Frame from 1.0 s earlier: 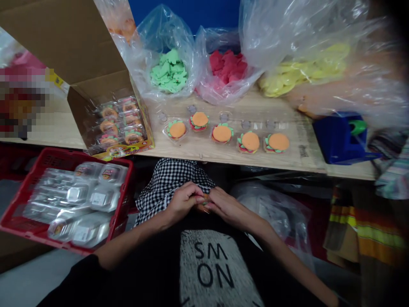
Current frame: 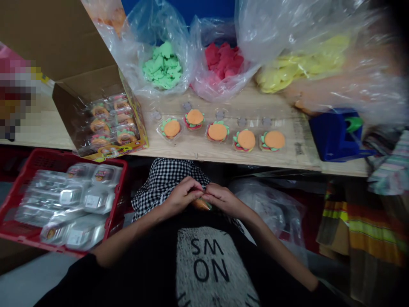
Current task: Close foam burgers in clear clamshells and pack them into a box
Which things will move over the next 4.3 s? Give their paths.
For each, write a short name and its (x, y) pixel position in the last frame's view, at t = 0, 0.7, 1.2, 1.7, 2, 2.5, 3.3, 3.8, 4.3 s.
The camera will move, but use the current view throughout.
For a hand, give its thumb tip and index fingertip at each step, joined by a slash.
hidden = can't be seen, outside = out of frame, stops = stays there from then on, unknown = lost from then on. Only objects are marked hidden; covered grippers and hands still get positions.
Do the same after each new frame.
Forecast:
foam burger in clear clamshell: (202, 202) (202, 168) (197, 163) (192, 148) (186, 145) (170, 145) (130, 145) (88, 117) (107, 128)
left hand: (201, 195)/(202, 194) (210, 170)/(202, 154) (207, 163)/(197, 149) (199, 150)/(192, 137) (189, 142)/(181, 132) (172, 149)/(163, 137) (128, 146)/(124, 133) (86, 129)/(93, 105) (108, 138)/(111, 110)
right hand: (204, 197)/(212, 203) (396, 133)/(386, 132) (380, 130)/(381, 138) (385, 149)/(372, 159) (326, 153)/(325, 153) (191, 143)/(193, 128) (144, 136)/(150, 147) (134, 152)/(131, 150) (126, 150)/(118, 138)

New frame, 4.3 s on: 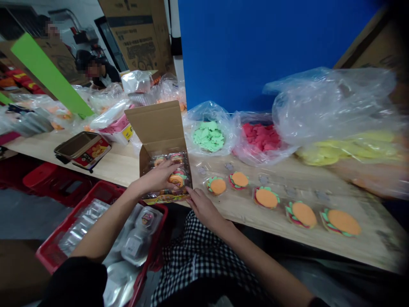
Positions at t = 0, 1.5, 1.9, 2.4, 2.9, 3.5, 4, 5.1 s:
foam burger in clear clamshell: (217, 185) (230, 201) (228, 204) (234, 213) (238, 248) (245, 273) (241, 255) (247, 277)
left hand: (177, 187)/(184, 166) (233, 198)/(228, 179) (234, 205)/(223, 191) (246, 220)/(240, 207) (246, 267)/(243, 235) (247, 293)/(244, 265) (250, 271)/(243, 244) (252, 268)/(245, 266)
right hand: (188, 199)/(183, 187) (237, 212)/(236, 216) (243, 212)/(240, 218) (250, 206)/(251, 214) (243, 241)/(247, 245) (248, 266)/(254, 273) (259, 256)/(262, 261) (260, 280)/(268, 289)

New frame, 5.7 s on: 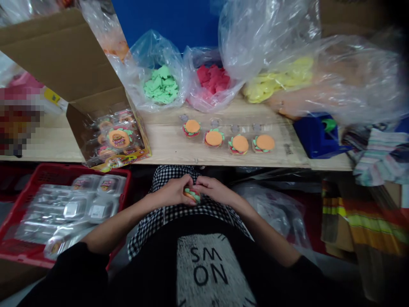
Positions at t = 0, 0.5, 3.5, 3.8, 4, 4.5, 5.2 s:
foam burger in clear clamshell: (192, 194) (187, 189) hidden (175, 194) (172, 200) (172, 191) (170, 169)
left hand: (194, 206)/(191, 189) (185, 190)/(183, 181) unknown
right hand: (195, 188)/(201, 193) (192, 181)/(196, 185) unknown

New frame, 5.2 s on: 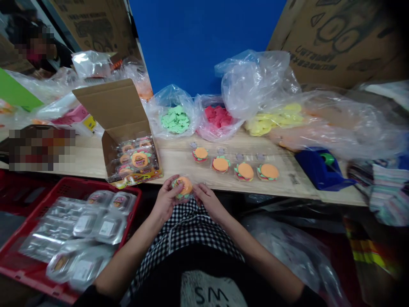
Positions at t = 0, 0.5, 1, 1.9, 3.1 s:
foam burger in clear clamshell: (183, 188) (185, 185) (186, 210) (180, 214) (175, 215)
left hand: (182, 186)/(179, 177) (186, 183)/(181, 175) (191, 216)/(184, 198) (180, 208)/(184, 207) (171, 208)/(173, 211)
right hand: (194, 187)/(196, 196) (196, 184)/(199, 191) (191, 200)/(197, 203) (183, 210)/(186, 212) (180, 211)/(185, 213)

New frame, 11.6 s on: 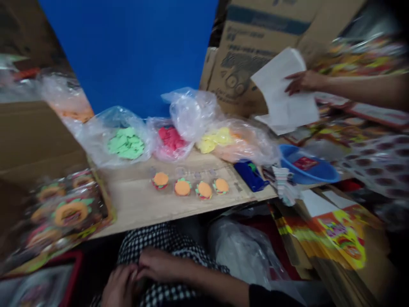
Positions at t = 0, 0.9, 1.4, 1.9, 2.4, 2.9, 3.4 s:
foam burger in clear clamshell: hidden (135, 295) (137, 295) (134, 297) (144, 274) (156, 247) (165, 274)
right hand: (135, 284)/(144, 279) (134, 290)/(139, 285) (134, 287)/(142, 287) (134, 287)/(140, 284) (147, 266)/(139, 250) (146, 264)/(156, 228) (164, 253)/(155, 248)

